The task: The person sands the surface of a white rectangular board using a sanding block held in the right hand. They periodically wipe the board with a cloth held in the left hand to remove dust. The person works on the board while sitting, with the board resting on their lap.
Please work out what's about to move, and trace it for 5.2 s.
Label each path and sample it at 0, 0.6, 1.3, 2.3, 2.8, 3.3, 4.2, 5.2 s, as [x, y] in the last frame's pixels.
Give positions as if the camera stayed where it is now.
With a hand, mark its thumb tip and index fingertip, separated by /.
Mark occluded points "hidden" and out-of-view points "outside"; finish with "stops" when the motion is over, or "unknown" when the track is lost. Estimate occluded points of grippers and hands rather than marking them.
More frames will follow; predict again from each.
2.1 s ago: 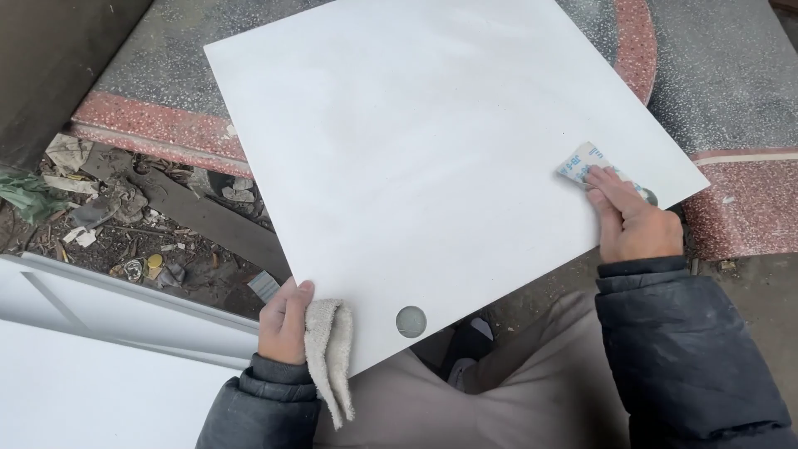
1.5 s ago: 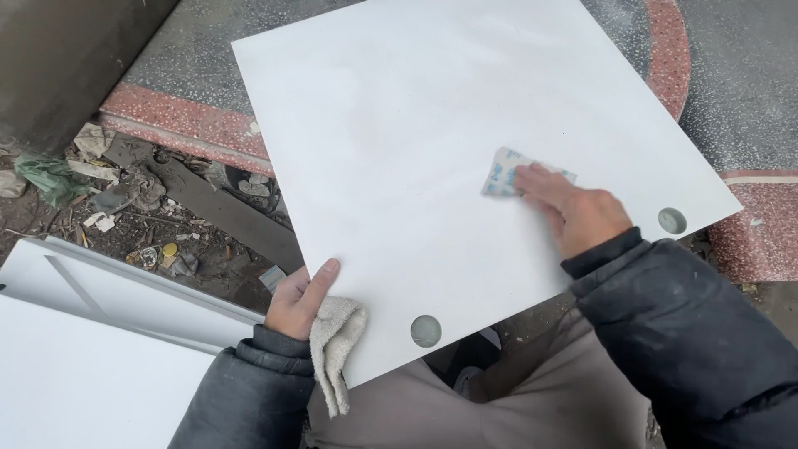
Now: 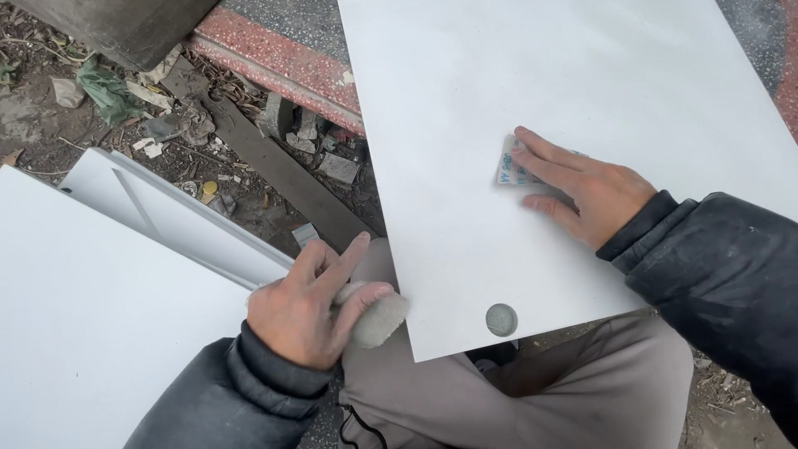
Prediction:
white board with two round holes: [567, 118] [567, 118] [567, 118] [567, 118] [567, 118] [564, 122] [560, 140] [566, 141]
sandpaper piece with blue-printed backing: [526, 165] [566, 159] [569, 170] [576, 170] [492, 252] [452, 320] [460, 345] [456, 364]
beige wiping cloth: [374, 317] [384, 137] [475, 293] [389, 372] [367, 350] [381, 404] [392, 415] [378, 376]
left hand: [383, 287]/[363, 239] [339, 182]/[406, 151] [400, 306]/[474, 305] [447, 360]/[435, 262] [368, 285]/[359, 253] [381, 328]/[405, 307] [384, 320]/[398, 391] [388, 297]/[413, 311]
right hand: [530, 202]/[513, 148] [590, 184]/[564, 153] [587, 196]/[559, 163] [591, 195]/[565, 163] [505, 281]/[479, 244] [469, 338]/[438, 313] [494, 359]/[458, 333] [497, 372]/[450, 353]

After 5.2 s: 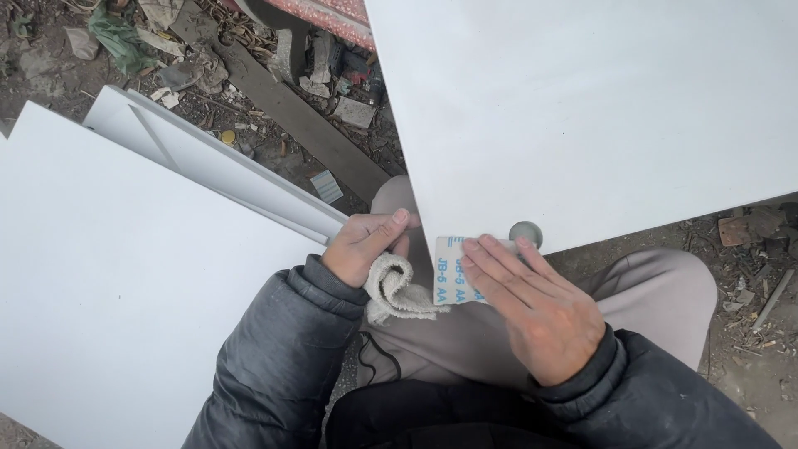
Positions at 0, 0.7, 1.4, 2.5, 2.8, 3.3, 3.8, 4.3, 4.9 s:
sandpaper piece with blue-printed backing: [471, 271] [453, 273] [492, 242] [671, 144] [644, 141] [604, 199] [646, 210] [524, 241] [523, 236]
beige wiping cloth: [395, 291] [404, 283] [413, 287] [276, 140] [421, 163] [360, 212] [409, 244] stops
left hand: [404, 214]/[429, 230] [422, 212]/[403, 255] [427, 217]/[409, 258] [297, 133]/[268, 104] [394, 213]/[455, 196] [333, 170]/[347, 146] [422, 187]/[413, 176] [424, 187]/[419, 166] [421, 187]/[417, 166]
right hand: [513, 279]/[466, 260] [480, 287]/[442, 265] [524, 254]/[492, 231] [691, 179]/[678, 144] [657, 174]/[649, 141] [607, 228]/[605, 193] [656, 237]/[650, 202] [570, 253]/[525, 225] [552, 248]/[522, 226]

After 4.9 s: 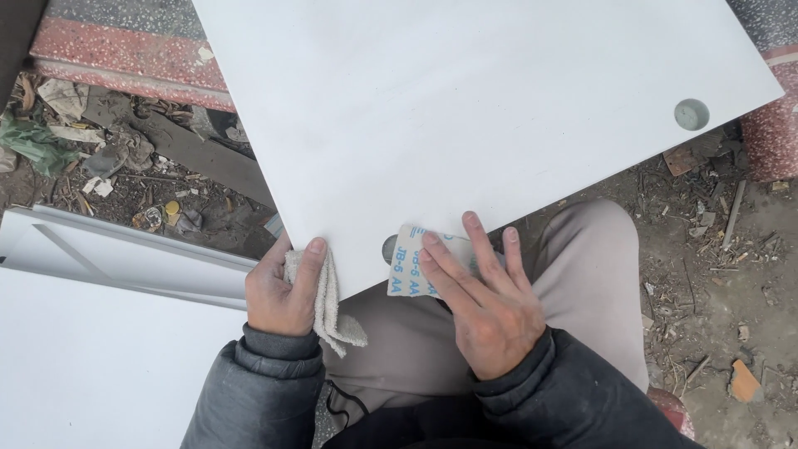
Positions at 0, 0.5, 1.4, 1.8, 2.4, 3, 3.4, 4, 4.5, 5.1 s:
white board with two round holes: [455, 52] [450, 50] [444, 53] [449, 33] [444, 36] [446, 51] [444, 45] [457, 47] stops
sandpaper piece with blue-printed backing: [426, 263] [565, 194] [570, 195] [583, 180] [613, 168] [537, 214] [613, 163] [498, 215] [519, 186] [647, 143]
right hand: [458, 267]/[423, 254] [581, 233]/[561, 189] [584, 214]/[565, 185] [590, 214]/[579, 178] [632, 199]/[610, 160] [566, 226]/[537, 201] [623, 188]/[611, 159] [527, 224]/[493, 203] [528, 219]/[513, 181] [643, 167]/[628, 139]

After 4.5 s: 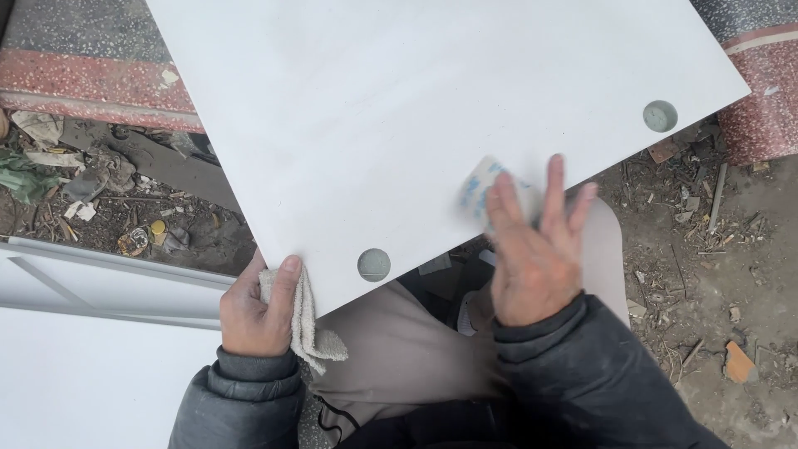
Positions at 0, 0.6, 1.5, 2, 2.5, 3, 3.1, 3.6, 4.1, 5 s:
sandpaper piece with blue-printed backing: [496, 196] [618, 147] [528, 258] [505, 258] [656, 206] [552, 193] [552, 194] [597, 156] [467, 235] [492, 213]
beige wiping cloth: [307, 318] [308, 321] [292, 342] [304, 397] [392, 391] [279, 342] [299, 334] [320, 329] stops
left hand: [291, 261]/[288, 236] [291, 262]/[287, 235] [260, 293]/[251, 264] [237, 378]/[252, 327] [400, 340]/[399, 320] [244, 297]/[228, 276] [278, 282]/[237, 250] [296, 269]/[288, 234] stops
right hand: [508, 228]/[489, 191] [616, 171]/[599, 144] [564, 249]/[547, 252] [519, 289]/[537, 235] [679, 216]/[668, 203] [535, 208]/[527, 200] [539, 237]/[527, 200] [599, 175]/[583, 156] [458, 260]/[437, 232] [520, 243]/[460, 209]

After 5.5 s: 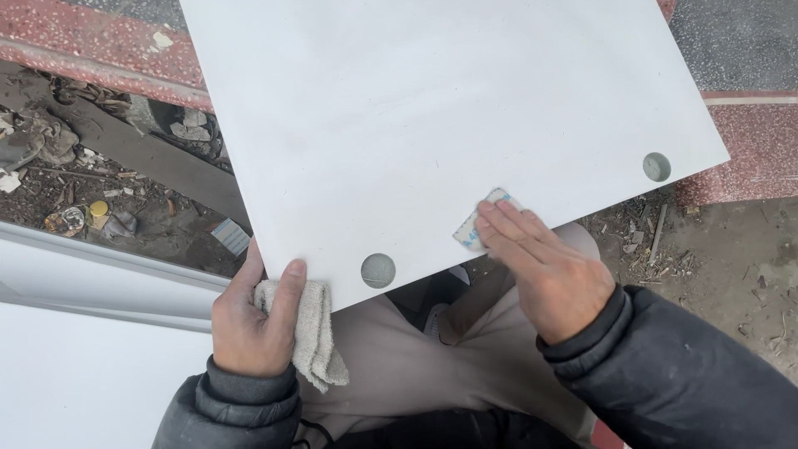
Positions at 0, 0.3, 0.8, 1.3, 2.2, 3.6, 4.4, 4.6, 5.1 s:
white board with two round holes: [436, 77] [438, 78] [454, 68] [460, 62] [463, 75] [471, 68] [466, 61] [460, 55] [461, 49]
sandpaper piece with blue-printed backing: [493, 224] [539, 176] [518, 192] [486, 225] [488, 224] [473, 167] [464, 206] [417, 214] [437, 160]
beige wiping cloth: [312, 329] [306, 326] [279, 302] [277, 298] [279, 300] [287, 296] [296, 303] [293, 298] [291, 300]
left hand: [292, 262]/[287, 221] [288, 260]/[278, 216] [272, 230]/[240, 200] [275, 228]/[244, 199] [266, 230]/[255, 200] [288, 225]/[261, 196] [295, 232]/[268, 202] [289, 228]/[262, 198] [297, 225]/[271, 194]
right hand: [517, 244]/[478, 224] [544, 200]/[530, 170] [515, 219]/[501, 190] [470, 262]/[455, 230] [481, 253]/[461, 224] [464, 198]/[454, 169] [461, 239]/[442, 210] [404, 252]/[388, 220] [425, 188]/[414, 157]

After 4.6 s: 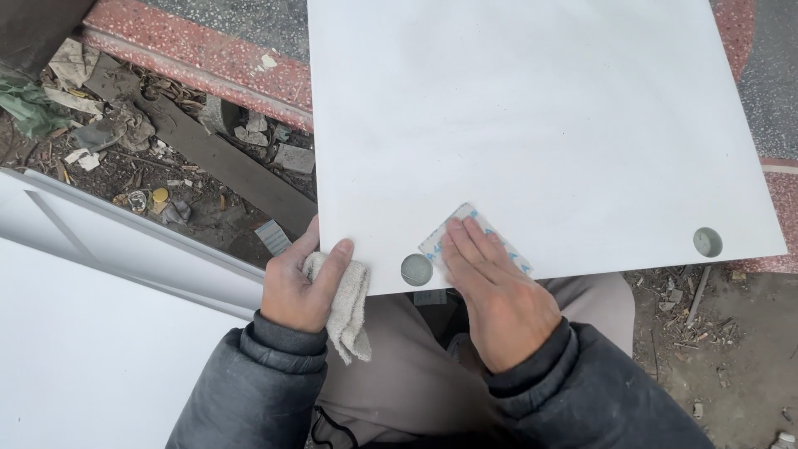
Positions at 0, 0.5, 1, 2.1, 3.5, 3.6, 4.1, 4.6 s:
white board with two round holes: [524, 102] [526, 97] [517, 92] [525, 93] [528, 92] [529, 86] [527, 93] [524, 101]
sandpaper piece with blue-printed backing: [466, 242] [490, 195] [501, 228] [508, 239] [511, 225] [542, 171] [437, 226] [538, 194]
left hand: [353, 241]/[329, 211] [362, 240]/[338, 209] [356, 242]/[334, 212] [344, 245]/[344, 210] [341, 241]/[340, 207] [343, 241]/[343, 209] [341, 242]/[337, 210] [336, 243]/[335, 213]
right hand: [450, 277]/[439, 245] [476, 219]/[469, 189] [480, 261]/[476, 224] [498, 272]/[489, 229] [506, 256]/[493, 216] [531, 197]/[531, 162] [425, 259]/[409, 222] [543, 229]/[533, 187]

